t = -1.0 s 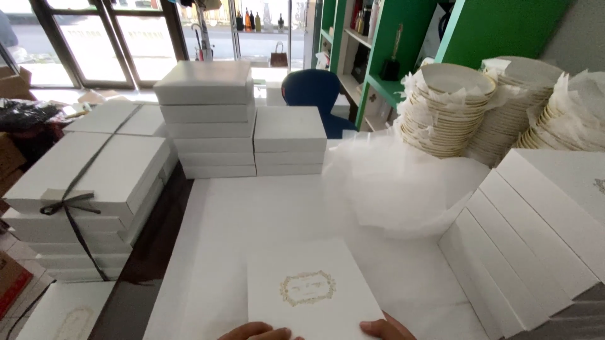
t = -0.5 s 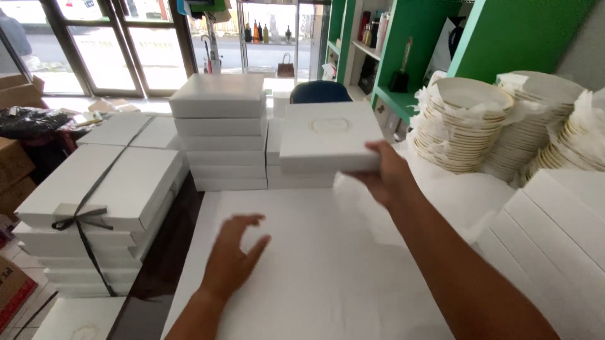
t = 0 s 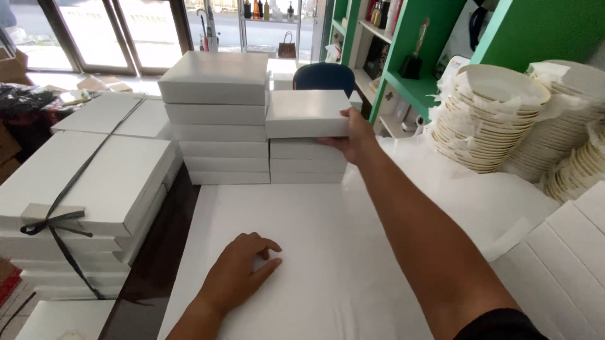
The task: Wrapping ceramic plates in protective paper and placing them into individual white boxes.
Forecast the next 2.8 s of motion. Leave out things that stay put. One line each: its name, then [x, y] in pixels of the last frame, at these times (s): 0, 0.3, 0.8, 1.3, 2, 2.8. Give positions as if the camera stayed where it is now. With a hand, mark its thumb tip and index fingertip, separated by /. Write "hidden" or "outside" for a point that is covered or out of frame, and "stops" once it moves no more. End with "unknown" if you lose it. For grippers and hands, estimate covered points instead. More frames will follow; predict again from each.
white wrapping paper sheet: [454, 196] [454, 196] [454, 196] [454, 196] [454, 196] [396, 180]
right hand: [343, 113]/[345, 114] [350, 114]/[350, 130] [320, 139]/[331, 114] [321, 138]/[333, 115] [397, 161]/[449, 144] [409, 189]/[436, 171]

